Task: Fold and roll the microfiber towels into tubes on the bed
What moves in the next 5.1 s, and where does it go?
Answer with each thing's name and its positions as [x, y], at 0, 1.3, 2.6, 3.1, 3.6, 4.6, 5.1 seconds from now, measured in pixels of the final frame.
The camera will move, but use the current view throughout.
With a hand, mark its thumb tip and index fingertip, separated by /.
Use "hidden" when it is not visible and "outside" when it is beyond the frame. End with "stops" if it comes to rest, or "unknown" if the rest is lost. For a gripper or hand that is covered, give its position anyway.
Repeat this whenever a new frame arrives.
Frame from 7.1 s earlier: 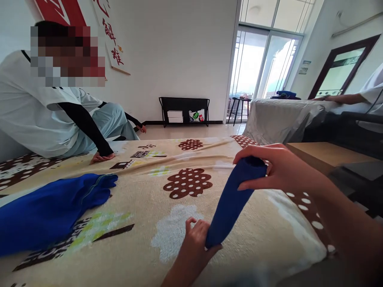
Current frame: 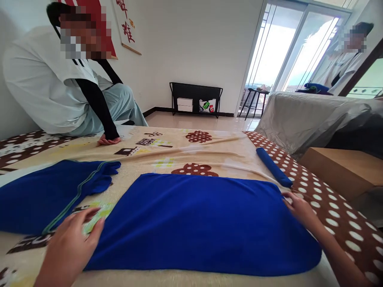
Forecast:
blue microfiber towel: [203, 221] [199, 209] [198, 203] [195, 203] [197, 208] [199, 212] [197, 207]
left hand: [100, 218]/[106, 207] [140, 168]/[140, 164] unknown
right hand: [283, 199]/[281, 196] [256, 170]/[257, 168] [298, 229]/[303, 235] [304, 234]/[311, 241] [285, 220]/[282, 207] [259, 179]/[259, 173] [217, 244]/[212, 217]

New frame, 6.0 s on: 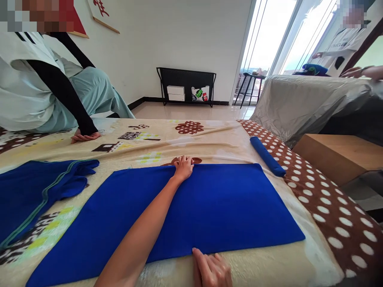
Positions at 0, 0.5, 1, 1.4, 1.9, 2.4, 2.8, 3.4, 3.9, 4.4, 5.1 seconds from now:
blue microfiber towel: [188, 207] [204, 208] [150, 245] [174, 136] [187, 207] [186, 208] [189, 217] [191, 214] [191, 212] [191, 216] [193, 210]
left hand: [193, 165]/[193, 164] [184, 142]/[182, 141] [36, 101]/[5, 75] [69, 83]/[60, 75] [127, 274]/[129, 260] [115, 281]/[115, 272] outside [164, 168]/[160, 172] [162, 165]/[157, 167] [157, 169]/[154, 170] [163, 162]/[161, 161]

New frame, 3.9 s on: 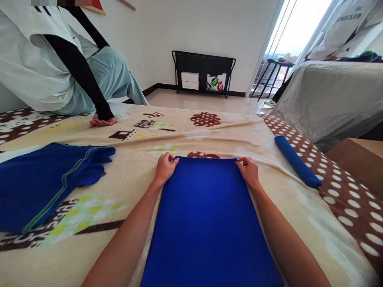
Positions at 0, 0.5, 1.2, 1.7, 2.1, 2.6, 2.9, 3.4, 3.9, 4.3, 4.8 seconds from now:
left hand: [178, 159]/[174, 161] [172, 164]/[169, 164] [179, 156]/[177, 154] [201, 169]/[202, 158] [204, 209]/[211, 189] outside/[165, 280] [212, 259]/[226, 235] outside/[152, 281] outside/[146, 286] [134, 283]/[141, 281] [146, 264]/[152, 259]
right hand: [236, 161]/[238, 163] [233, 165]/[233, 163] [237, 158]/[237, 161] [214, 170]/[214, 159] [213, 208]/[209, 187] outside/[261, 274] [211, 264]/[208, 233] [275, 282]/[261, 258] [280, 279]/[268, 269] [279, 273]/[272, 268] [274, 261]/[267, 253]

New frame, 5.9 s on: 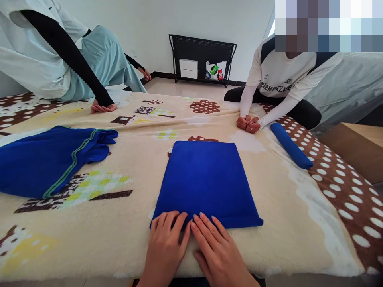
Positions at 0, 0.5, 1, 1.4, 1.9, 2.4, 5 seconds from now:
left hand: [188, 222]/[188, 216] [155, 232]/[165, 224] [148, 230]/[158, 221] [150, 230]/[157, 219] [152, 227]/[157, 216] [184, 218]/[192, 212] [147, 220]/[153, 207]
right hand: [203, 248]/[192, 225] [260, 233]/[250, 216] [263, 225]/[254, 215] [263, 226]/[255, 219] [261, 221]/[258, 219] [240, 222]/[232, 217] [258, 214]/[253, 215]

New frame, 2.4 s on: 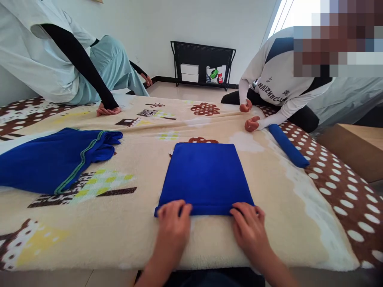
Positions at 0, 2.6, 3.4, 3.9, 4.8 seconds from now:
left hand: [185, 212]/[192, 207] [150, 214]/[155, 203] [200, 210]/[206, 195] [186, 212]/[195, 195] unknown
right hand: [237, 216]/[230, 212] [254, 209]/[250, 210] [208, 211]/[204, 195] [233, 216]/[225, 198] unknown

